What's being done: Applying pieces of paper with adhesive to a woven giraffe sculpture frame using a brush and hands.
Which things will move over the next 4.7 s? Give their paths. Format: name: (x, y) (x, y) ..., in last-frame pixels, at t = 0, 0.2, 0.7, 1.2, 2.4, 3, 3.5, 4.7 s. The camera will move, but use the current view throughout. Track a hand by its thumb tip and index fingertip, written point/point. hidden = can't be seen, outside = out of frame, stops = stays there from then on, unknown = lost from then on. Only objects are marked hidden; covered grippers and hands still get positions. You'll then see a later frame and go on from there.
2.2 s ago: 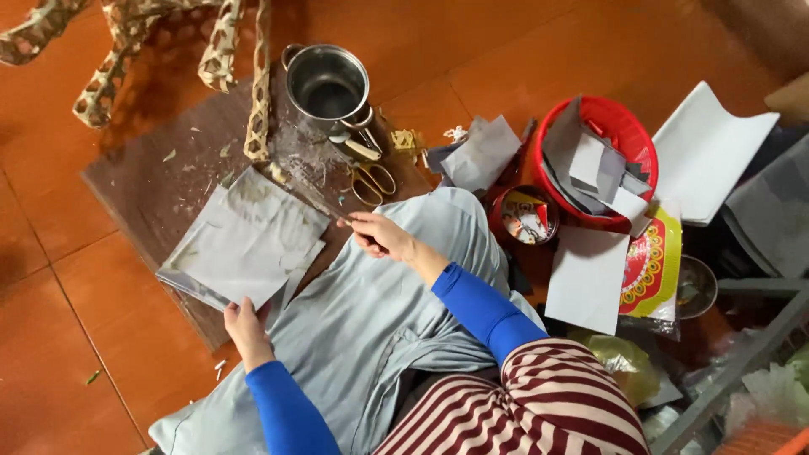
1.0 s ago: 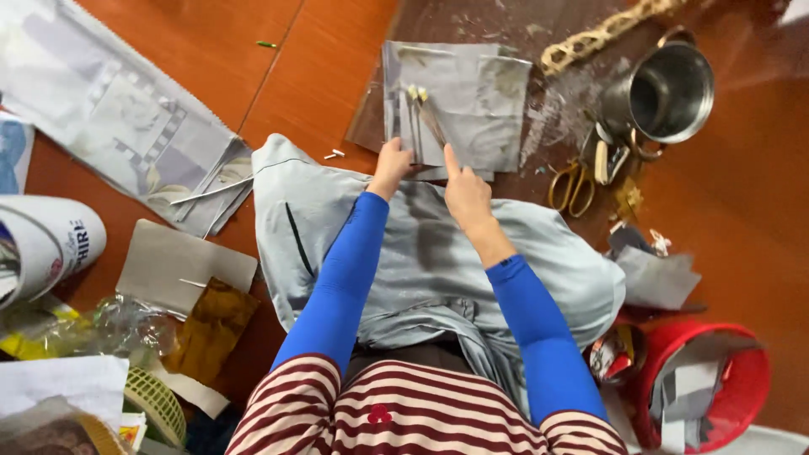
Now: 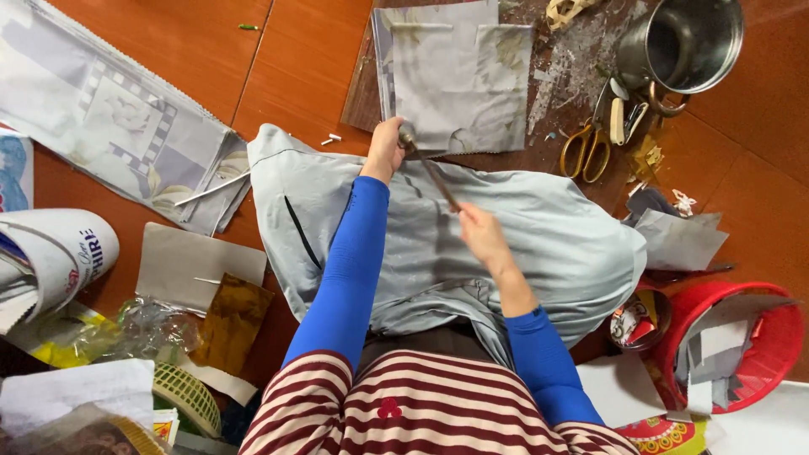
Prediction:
wooden glue brush: (432, 174) (469, 170) (508, 145) (506, 116) (462, 158) (577, 114) (759, 91) (759, 91)
woven bamboo giraffe frame: (569, 10) (569, 10) (569, 10) (569, 10) (569, 10) (569, 10) (569, 10) outside
notched grey paper piece: (458, 88) (459, 87) (467, 85) (476, 86) (489, 86) (533, 95) (517, 98) (584, 81)
left hand: (401, 117)/(409, 118) (401, 116)/(408, 118) (404, 119)/(406, 115) (402, 119)/(406, 117) (398, 118)/(401, 117) (411, 109)/(415, 114) (425, 125)/(419, 122) (418, 92)/(397, 47)
right hand: (465, 212)/(459, 205) (488, 206)/(478, 204) (504, 184)/(497, 178) (497, 160)/(488, 157) (462, 142)/(459, 139) (536, 149)/(527, 149) (612, 112)/(602, 96) (449, 149)/(442, 69)

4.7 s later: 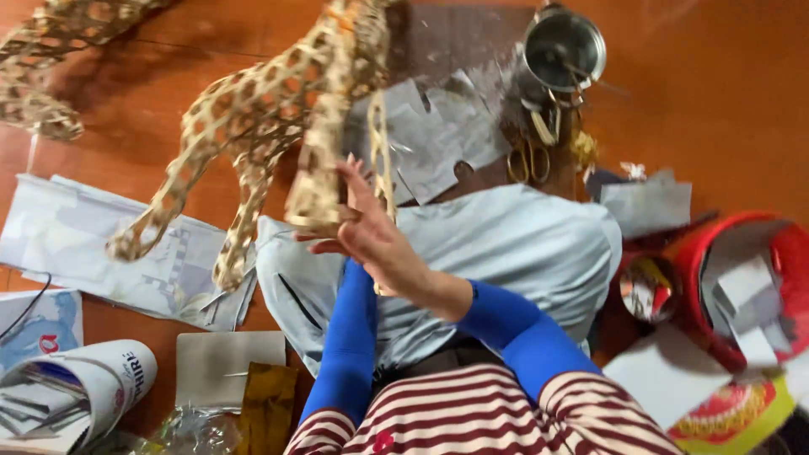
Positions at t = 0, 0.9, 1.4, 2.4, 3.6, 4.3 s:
woven bamboo giraffe frame: (297, 101) (291, 90) (344, 159) (349, 183) (342, 184) (342, 184)
notched grey paper piece: (442, 133) (442, 151) (512, 139) (417, 149) (403, 169) (387, 179)
left hand: (375, 179)/(347, 154) (381, 186)/(351, 164) (327, 248)/(315, 221) (363, 178)/(349, 155) (337, 148)/(337, 149) (343, 149)/(340, 153)
right hand: (354, 211)/(345, 159) (486, 159)/(491, 156) (542, 172)/(533, 132) (384, 225)/(381, 210) (479, 106)/(486, 121) (407, 205)/(393, 142)

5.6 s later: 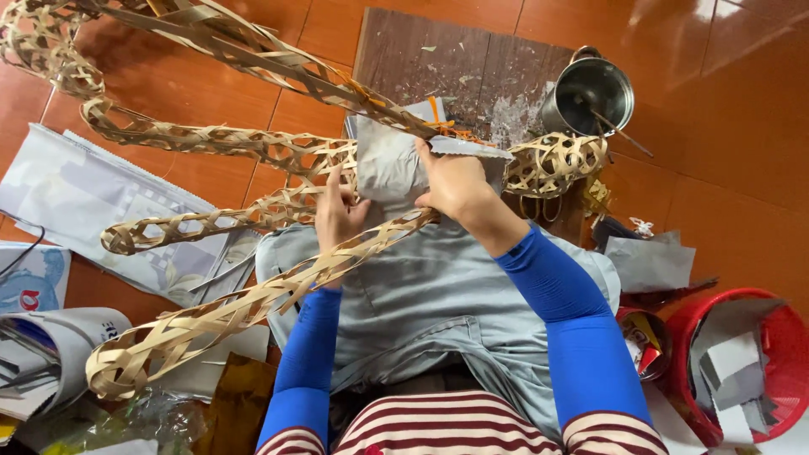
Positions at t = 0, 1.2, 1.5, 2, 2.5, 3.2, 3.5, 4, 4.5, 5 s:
woven bamboo giraffe frame: (367, 171) (366, 171) (373, 153) (380, 157) (381, 156) (379, 152) (379, 154) (367, 171) (383, 180) (395, 192)
notched grey paper piece: (404, 162) (407, 153) (415, 122) (412, 124) (407, 127) (411, 129) (411, 139) (416, 172) (419, 183) (424, 204)
left hand: (373, 203)/(345, 165) (388, 119)/(393, 129) (402, 146)/(407, 113) (420, 181)/(420, 154) (444, 199)/(426, 168) (448, 201)/(429, 171) (387, 197)/(389, 181) (431, 156)/(421, 147) (434, 158)/(433, 149) (441, 169)/(430, 116)
right hand: (419, 206)/(422, 135) (412, 172)/(423, 118) (431, 94)/(453, 50) (433, 86)/(451, 45) (432, 86)/(446, 49) (438, 86)/(450, 54) (433, 110)/(449, 74) (440, 168)/(449, 134) (424, 200)/(438, 151) (431, 183)/(431, 152)

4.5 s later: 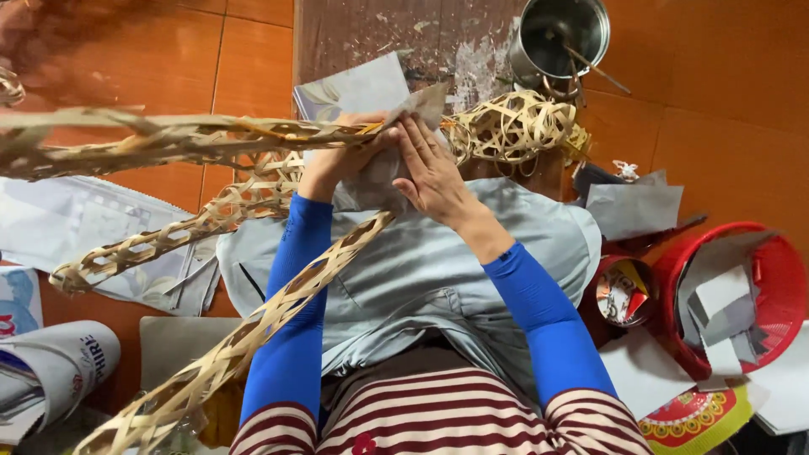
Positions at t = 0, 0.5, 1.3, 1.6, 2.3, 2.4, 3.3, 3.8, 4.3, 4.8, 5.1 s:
woven bamboo giraffe frame: (348, 164) (356, 177) (359, 175) (360, 152) (349, 143) (349, 144) (345, 149) (336, 153) (366, 118) outside outside
notched grey paper piece: (386, 164) (386, 187) (407, 181) (406, 159) (391, 152) (390, 152) (386, 154) (405, 154) (398, 98) outside outside
left hand: (397, 135)/(397, 124) (406, 147)/(386, 87) (405, 153)/(411, 133) (406, 127)/(408, 116) (401, 109)/(405, 105) (399, 108)/(404, 105) (399, 112)/(402, 108) (393, 119)/(395, 113) (319, 99)/(330, 78) (177, 122)/(198, 92) (172, 161)/(190, 133)
right hand: (393, 183)/(401, 126) (396, 164)/(394, 127) (439, 105)/(428, 99) (472, 163)/(470, 146) (430, 193)/(436, 183) (429, 188)/(433, 180) (427, 184)/(428, 179) (437, 184)/(438, 191) (437, 180)/(432, 195) (412, 218)/(395, 175) (366, 264)/(380, 175)

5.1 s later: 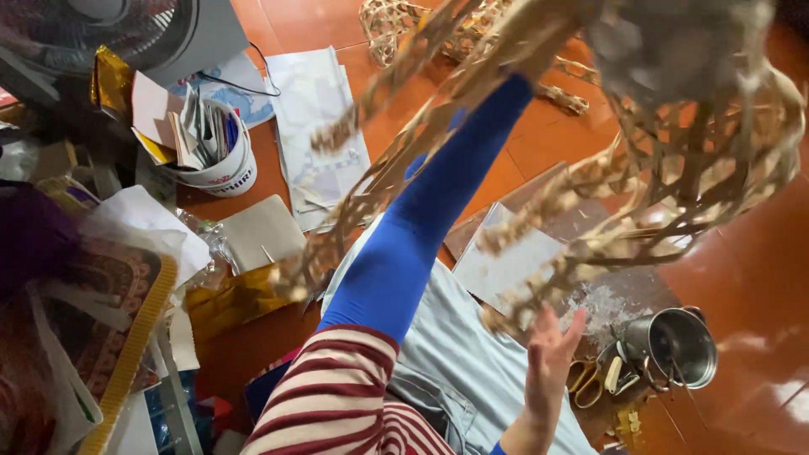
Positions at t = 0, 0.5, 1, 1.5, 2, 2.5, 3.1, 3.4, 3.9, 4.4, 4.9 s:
wooden glue brush: (676, 369) (676, 369) (676, 369) (676, 369) (676, 369) (676, 369) (676, 369) (668, 377) (658, 355) (569, 274) (496, 310)
woven bamboo giraffe frame: (657, 126) (485, 231) (526, 141) (504, 111) stops
notched grey paper piece: (676, 44) (467, 186) (509, 105) (489, 76) stops
square grey paper sheet: (506, 265) (506, 265) (506, 265) (506, 265) (517, 251) (530, 283) (554, 286) (555, 291) (559, 281) (554, 280) (542, 292)
left hand: (490, 164)/(505, 164) (463, 165)/(477, 168) (447, 212)/(458, 218) (482, 266)/(485, 260) (476, 280)/(476, 258) (484, 273)/(479, 268) (480, 280)/(479, 271) (486, 275)/(483, 272) (485, 278)/(486, 276) (485, 284)/(481, 281) (478, 276)/(485, 282)
right hand: (540, 340)/(583, 308) (538, 389)/(516, 364) (537, 235)/(528, 222) (511, 282)/(519, 281) (516, 287)/(526, 293) (527, 325)/(540, 326) (655, 380)/(684, 376) (661, 391)/(668, 402) (641, 391)/(629, 382) (546, 319)/(564, 300) (473, 358)/(490, 344)

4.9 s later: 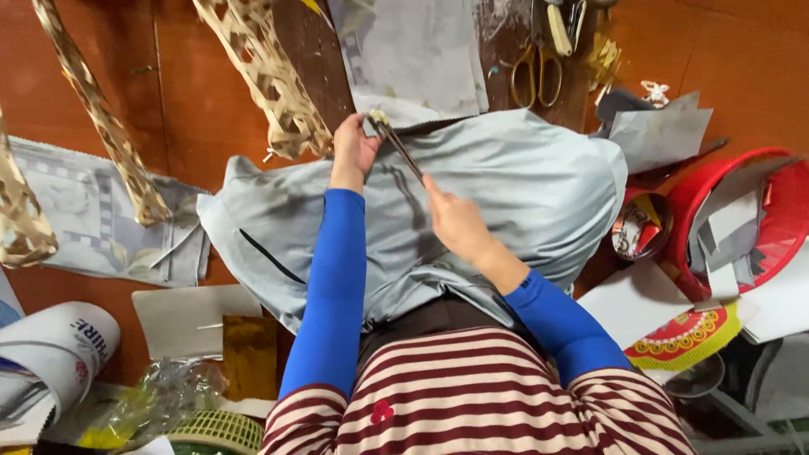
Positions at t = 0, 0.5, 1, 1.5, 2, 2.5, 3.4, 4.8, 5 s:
wooden glue brush: (398, 145) (480, 103) (395, 20) (479, 73) (361, 17) (458, 39) outside stops
square grey paper sheet: (411, 57) (418, 46) (428, 21) (422, 27) (418, 29) (422, 29) hidden hidden outside
left hand: (361, 112)/(372, 106) (355, 110)/(364, 102) (354, 114)/(364, 106) (360, 118)/(369, 109) (353, 118)/(363, 111) (356, 119)/(364, 112) (350, 94)/(362, 91) (307, 71)/(306, 86) (310, 70)/(307, 87)
right hand: (433, 201)/(430, 173) (495, 152)/(495, 144) (423, 65)/(421, 62) (497, 114)/(492, 115) (403, 85)/(400, 93) (478, 80)/(478, 84) (397, 80)/(384, 73) outside outside

